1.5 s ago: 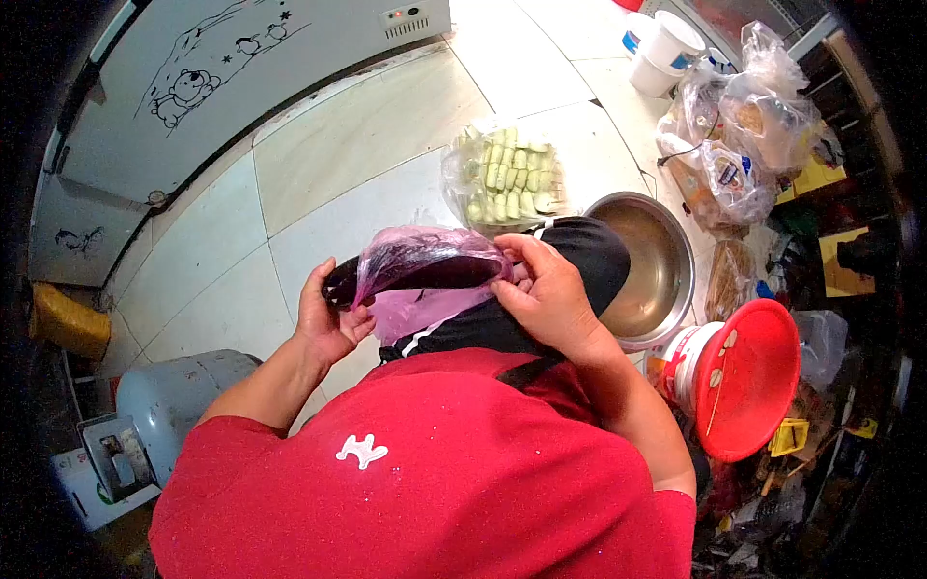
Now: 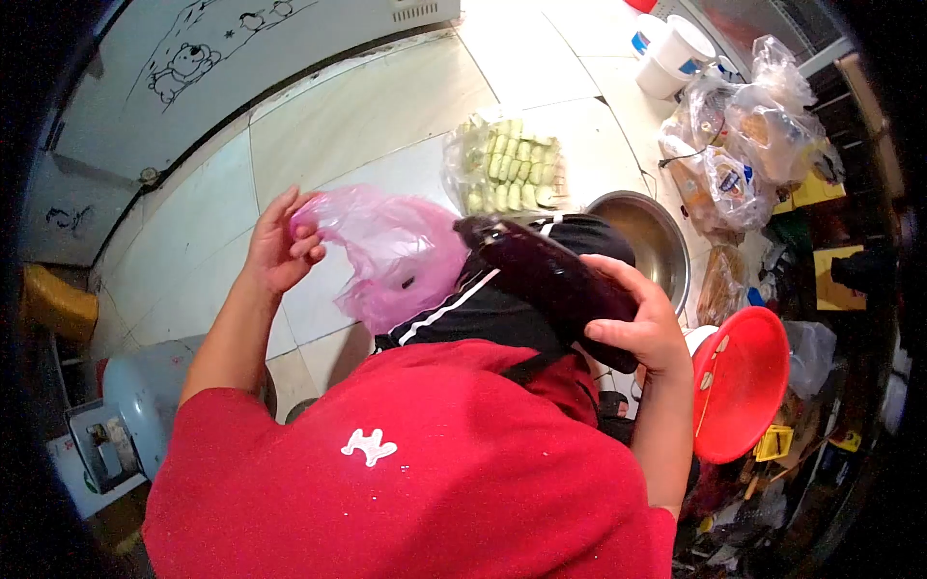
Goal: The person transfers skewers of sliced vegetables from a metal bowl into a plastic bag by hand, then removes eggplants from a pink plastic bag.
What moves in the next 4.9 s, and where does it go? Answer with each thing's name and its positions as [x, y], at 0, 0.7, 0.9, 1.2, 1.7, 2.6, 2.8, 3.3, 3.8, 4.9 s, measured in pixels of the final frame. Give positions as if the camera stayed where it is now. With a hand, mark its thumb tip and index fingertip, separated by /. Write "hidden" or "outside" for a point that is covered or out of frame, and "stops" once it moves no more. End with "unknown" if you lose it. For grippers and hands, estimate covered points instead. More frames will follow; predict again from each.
pink plastic bag: [391, 253] [386, 237] [396, 249] [399, 261] [398, 266] [358, 227] [381, 238] [417, 224] [402, 245] [392, 220]
long dark eggplant: [553, 287] [538, 275] [547, 270] [543, 263] [541, 270] [556, 275] [553, 275] [548, 270] [541, 263] [500, 159]
plump purple eggplant: hidden hidden hidden hidden hidden hidden hidden [406, 211] [370, 248] [464, 185]
left hand: [294, 189]/[313, 200] [390, 263]/[399, 263] [426, 267]/[431, 270] [431, 267]/[430, 268] [440, 279]/[437, 278] [375, 243]/[377, 236] [369, 258]/[367, 251] [405, 194]/[409, 199] [392, 245]/[377, 234] [438, 132]/[492, 129]
right hand: [590, 334]/[584, 266] [574, 321]/[575, 258] [580, 317]/[578, 259] [581, 312]/[578, 255] [589, 309]/[583, 255] [597, 327]/[591, 268] [594, 328]/[590, 267] [586, 318]/[585, 261] [577, 304]/[577, 252] [491, 226]/[534, 163]

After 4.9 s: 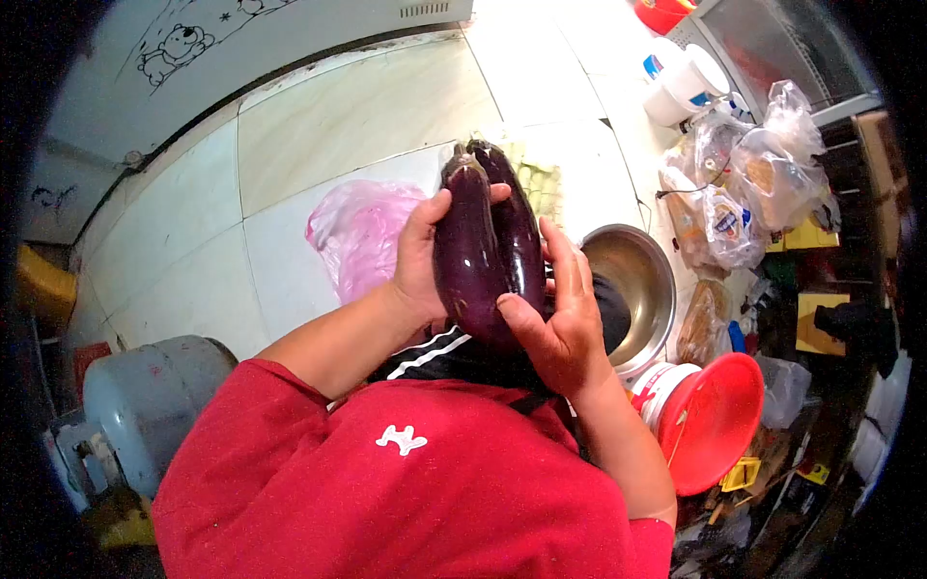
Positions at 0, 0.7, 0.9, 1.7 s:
long dark eggplant: [514, 232] [336, 292] [362, 268] [432, 304]
plump purple eggplant: [471, 253] [533, 249] [521, 248] [689, 325]
left hand: [447, 190]/[506, 188] [355, 278]/[357, 261] [378, 271]/[379, 247] [501, 253]/[505, 235]
right hand: [497, 305]/[548, 230] [524, 296]/[522, 270] [514, 297]/[516, 268] [678, 383]/[657, 326]

